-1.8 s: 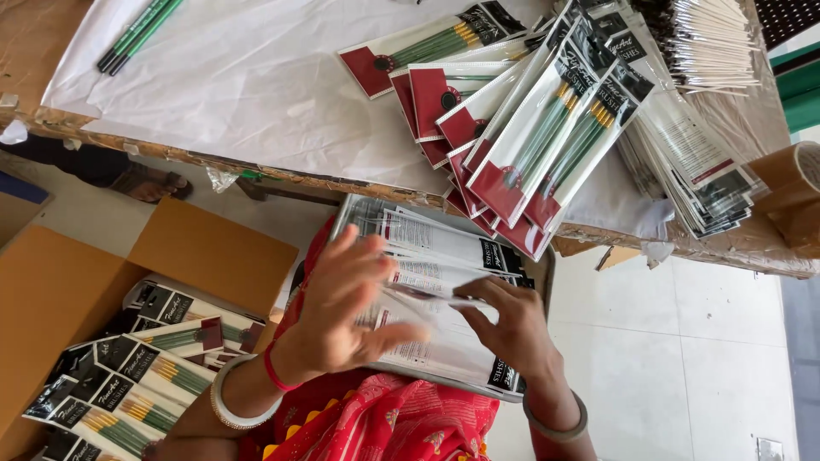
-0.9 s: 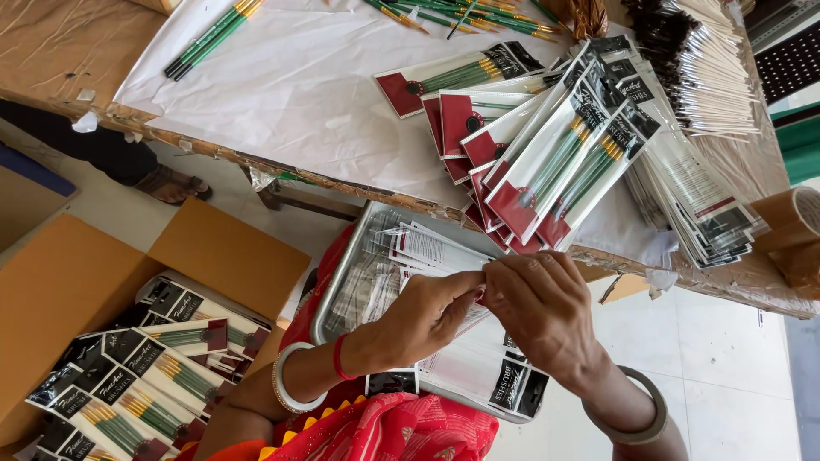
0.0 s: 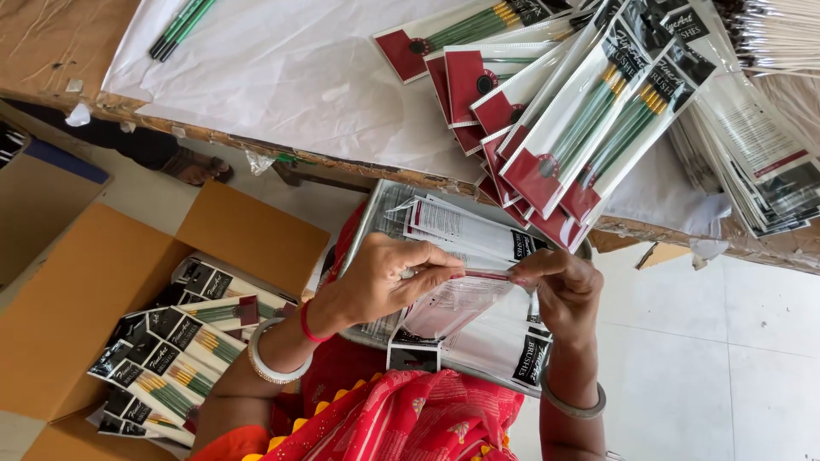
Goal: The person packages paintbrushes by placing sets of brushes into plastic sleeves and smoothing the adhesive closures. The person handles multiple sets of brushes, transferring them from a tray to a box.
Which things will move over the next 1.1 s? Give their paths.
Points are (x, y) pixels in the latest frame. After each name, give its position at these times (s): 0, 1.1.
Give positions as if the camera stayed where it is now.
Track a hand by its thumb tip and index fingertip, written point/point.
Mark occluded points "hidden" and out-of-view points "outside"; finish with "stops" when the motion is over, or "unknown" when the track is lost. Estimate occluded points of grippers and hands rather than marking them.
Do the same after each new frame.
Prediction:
paintbrush set in plastic sleeve: (448, 314) (700, 317)
left hand: (452, 270)/(455, 259) (406, 245)/(413, 241)
right hand: (526, 268)/(527, 269) (587, 352)/(574, 329)

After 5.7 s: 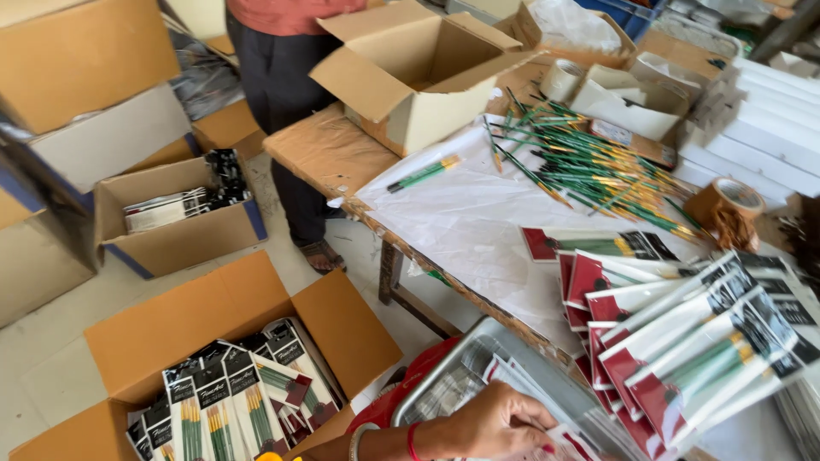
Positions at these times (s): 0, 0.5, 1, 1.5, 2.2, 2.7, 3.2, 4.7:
paintbrush set in plastic sleeve: hidden outside outside outside outside outside hidden (692, 375)
left hand: (549, 448)/(551, 441) (548, 450)/(562, 447) outside/(570, 455) outside outside outside/(503, 458) (460, 440)/(467, 446) outside

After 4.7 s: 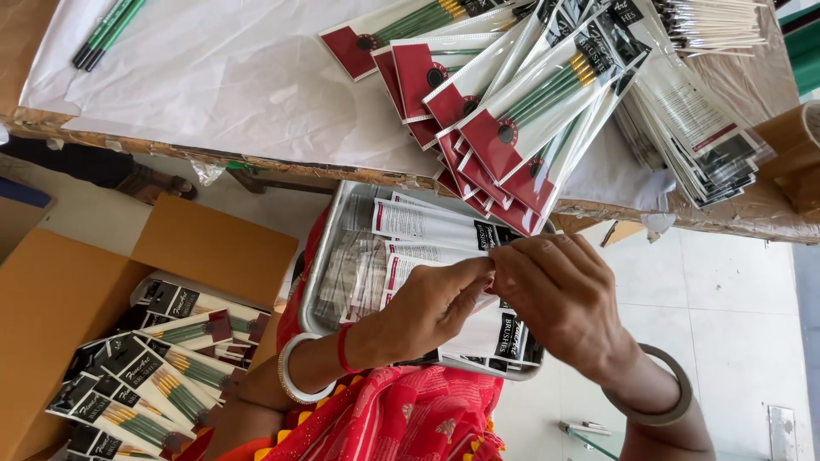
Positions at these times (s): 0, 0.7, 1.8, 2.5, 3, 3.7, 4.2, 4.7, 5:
paintbrush set in plastic sleeve: (455, 323) (469, 314) (460, 301) (460, 288) (488, 204) (532, 75) stops
paintbrush set in plastic sleeve: hidden hidden hidden hidden (468, 263) (471, 324) (472, 326) (461, 323) (464, 324)
left hand: (485, 285)/(501, 257) (489, 273)/(510, 245) (450, 271)/(460, 260) (443, 262)/(446, 249) (391, 276)/(395, 281) (473, 284)/(483, 272) (489, 288)/(503, 264) (464, 280)/(484, 261) (464, 292)/(467, 278)
right hand: (500, 270)/(502, 245) (493, 280)/(541, 269) (524, 271)/(526, 270) (508, 278)/(515, 268) unknown

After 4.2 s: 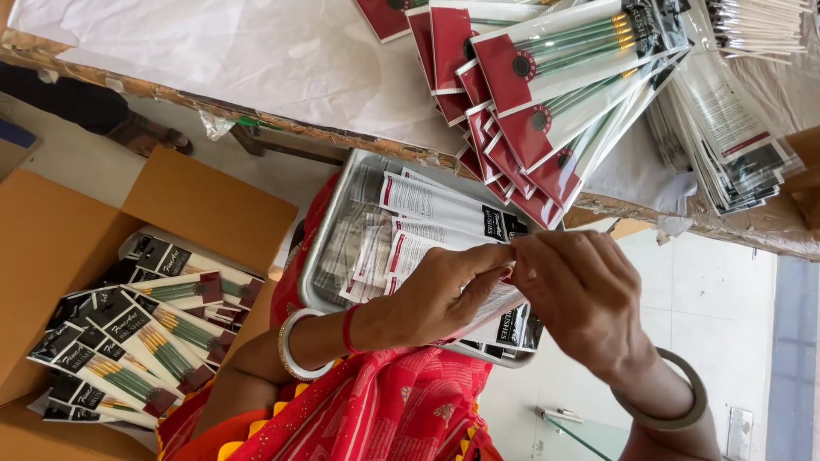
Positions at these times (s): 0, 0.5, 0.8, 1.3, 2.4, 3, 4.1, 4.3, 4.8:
paintbrush set in plastic sleeve: (480, 311) (474, 310) (471, 310) (462, 310) (588, 90) stops
paintbrush set in plastic sleeve: hidden hidden hidden hidden (459, 261) (488, 265) (462, 287) (463, 287) (460, 297)
left hand: (504, 275)/(520, 253) (481, 265)/(502, 248) (477, 277)/(481, 263) (457, 273)/(471, 267) (391, 223)/(392, 224) (436, 257)/(454, 216) (470, 256)/(491, 230) (471, 248)/(494, 228) (449, 263)/(466, 256)
right hand: (516, 262)/(525, 237) (600, 283)/(595, 262) (542, 283)/(545, 277) (542, 290)/(531, 288) (453, 275)/(451, 250) (509, 268)/(523, 255) (630, 218)/(624, 204) (560, 267)/(557, 238) (530, 260)/(527, 263)

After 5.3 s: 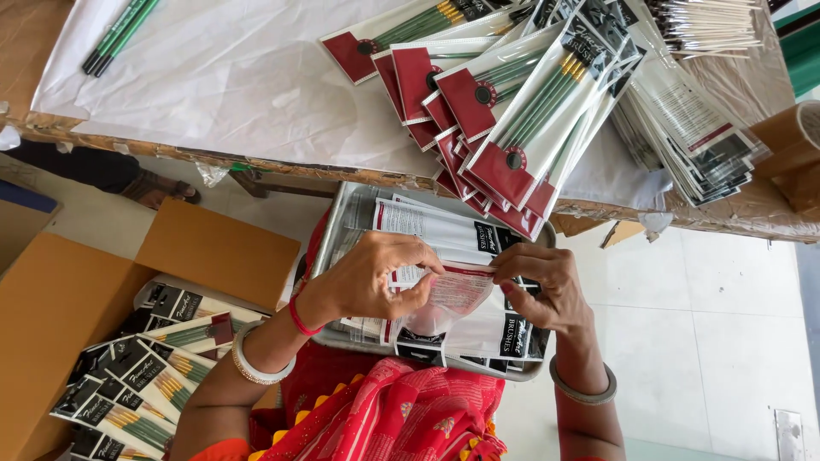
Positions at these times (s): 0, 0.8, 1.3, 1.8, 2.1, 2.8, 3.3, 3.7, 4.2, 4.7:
paintbrush set in plastic sleeve: (448, 305) (445, 306) (492, 98) (492, 98) (492, 98) (492, 98) hidden hidden hidden hidden
paintbrush set in plastic sleeve: hidden hidden (439, 259) (439, 259) (408, 228) (411, 290) (399, 313) (391, 299) stops
left hand: (432, 280)/(436, 270) (416, 282)/(430, 268) (360, 270)/(371, 262) (371, 273)/(377, 267) (406, 300)/(402, 246) (435, 229)/(446, 223) (434, 267)/(446, 249) (422, 256)/(438, 232) (434, 273)/(451, 246) (411, 263)/(428, 243)
right hand: (511, 287)/(500, 282) (457, 321)/(460, 288) (533, 306)/(518, 279) (448, 283)/(430, 251) (452, 257)/(428, 221) (458, 275)/(472, 250) (444, 252)/(444, 232) (585, 267)/(586, 254) (477, 240)/(475, 229) (501, 281)/(499, 254)

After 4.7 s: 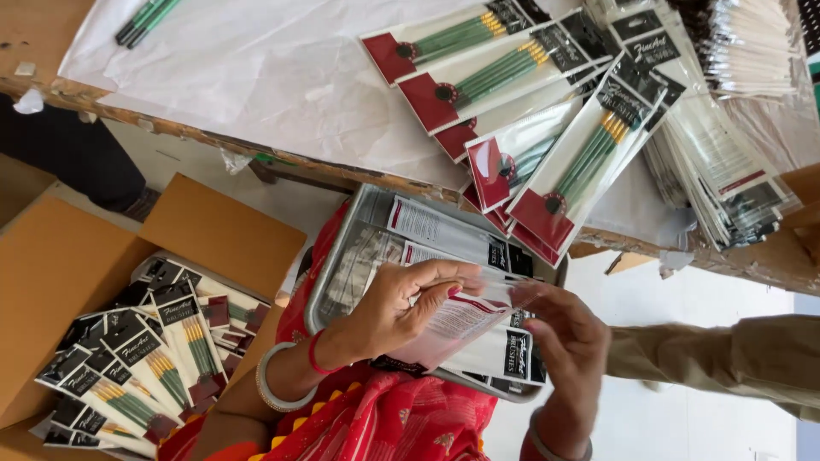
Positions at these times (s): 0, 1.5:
paintbrush set in plastic sleeve: (442, 330) (593, 198)
left hand: (456, 289)/(475, 270) (405, 308)/(406, 303)
right hand: (535, 315)/(537, 287) (629, 217)/(628, 192)

